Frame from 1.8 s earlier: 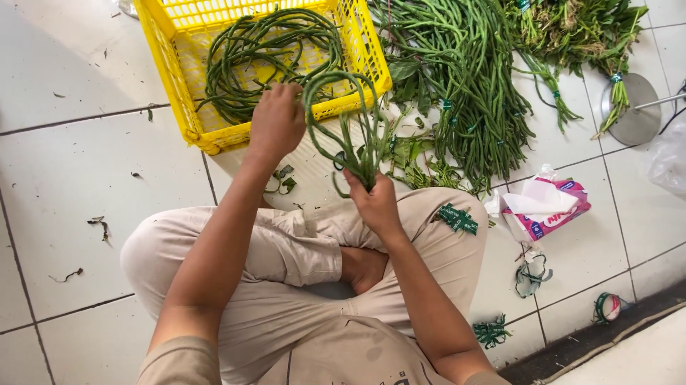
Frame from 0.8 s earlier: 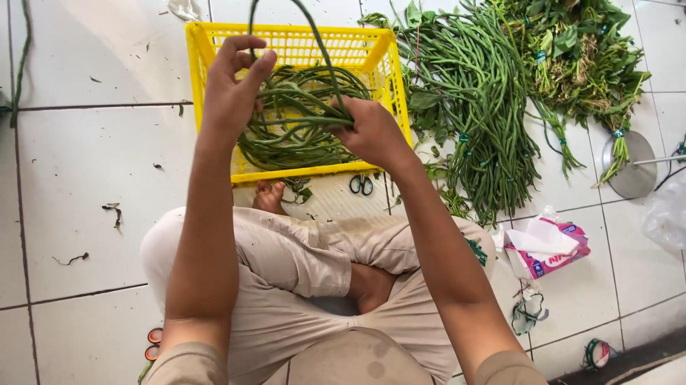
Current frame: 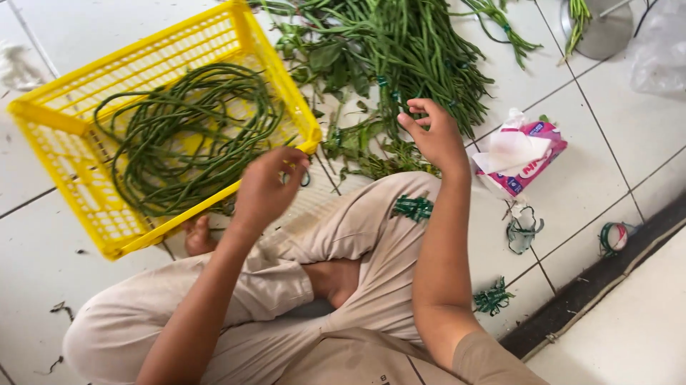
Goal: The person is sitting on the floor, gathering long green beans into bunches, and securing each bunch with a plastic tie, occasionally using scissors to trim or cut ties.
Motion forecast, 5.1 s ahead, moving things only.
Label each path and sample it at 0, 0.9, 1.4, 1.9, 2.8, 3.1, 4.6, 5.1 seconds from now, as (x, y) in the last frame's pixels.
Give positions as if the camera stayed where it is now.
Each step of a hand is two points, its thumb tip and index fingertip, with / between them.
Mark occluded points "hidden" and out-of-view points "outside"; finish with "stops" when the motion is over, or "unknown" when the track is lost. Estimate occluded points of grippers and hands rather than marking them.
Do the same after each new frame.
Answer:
tied bunch of long green beans: (388, 48) (411, 15) (412, 60) (348, 147) (190, 164) (209, 144) (183, 151) (180, 141)
small black-handled scissors: (300, 176) (300, 176) (300, 176) (300, 176) (300, 176) hidden (279, 192) (278, 192)
left hand: (305, 165)/(304, 156) (398, 58)/(388, 74) (413, 141)/(388, 155) (296, 227)/(289, 225) (160, 200)/(150, 200) (250, 222)/(233, 236) (229, 184)/(230, 166) (219, 175)/(234, 169)
right hand: (399, 114)/(406, 104) (411, 89)/(412, 80) (422, 62)/(378, 75) (380, 101)/(368, 102) (303, 128)/(306, 118) (233, 99)/(247, 56) (276, 201)/(288, 201) (280, 205)/(288, 193)

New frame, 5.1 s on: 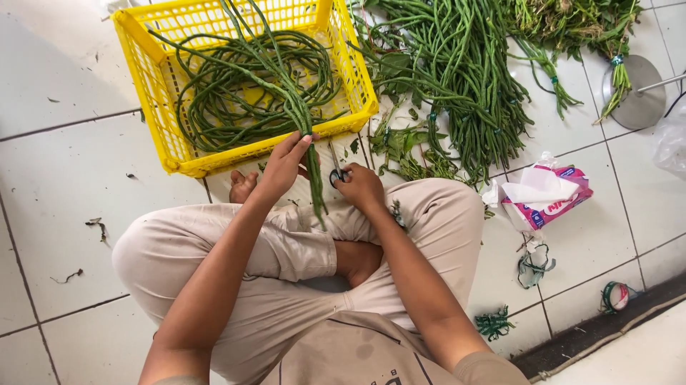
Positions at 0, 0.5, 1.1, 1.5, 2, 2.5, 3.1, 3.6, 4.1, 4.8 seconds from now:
small black-handled scissors: (338, 171) (314, 171) (319, 180) (321, 185) (345, 185) (330, 185) (331, 184) (330, 187) (334, 184) (336, 170)
left hand: (305, 138)/(315, 137) (297, 146)/(313, 140) (301, 144)/(297, 137) (293, 142)/(306, 144) (283, 140)/(299, 133) (301, 147)/(312, 132) (308, 143)/(316, 129) (309, 148)/(317, 132) (318, 163)/(326, 150) (307, 160)/(319, 154)
right hand: (337, 183)/(345, 175) (343, 200)/(336, 187) (315, 179)/(296, 168) (332, 185)/(320, 170) (345, 195)/(346, 180) (337, 190)/(328, 188) (328, 195)/(327, 181) (322, 195)/(328, 181) (324, 189)/(332, 178) (339, 181)/(338, 174)

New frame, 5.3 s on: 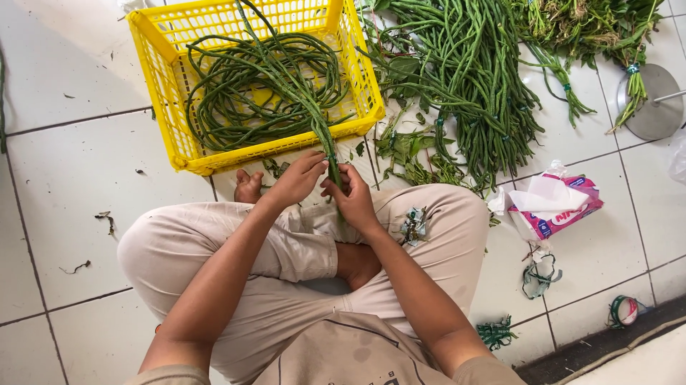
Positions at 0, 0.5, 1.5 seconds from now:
left hand: (322, 159)/(329, 153) (317, 161)/(319, 161) (327, 163)/(319, 128)
right hand: (324, 182)/(328, 170) (342, 174)/(336, 164) (343, 174)/(341, 177)

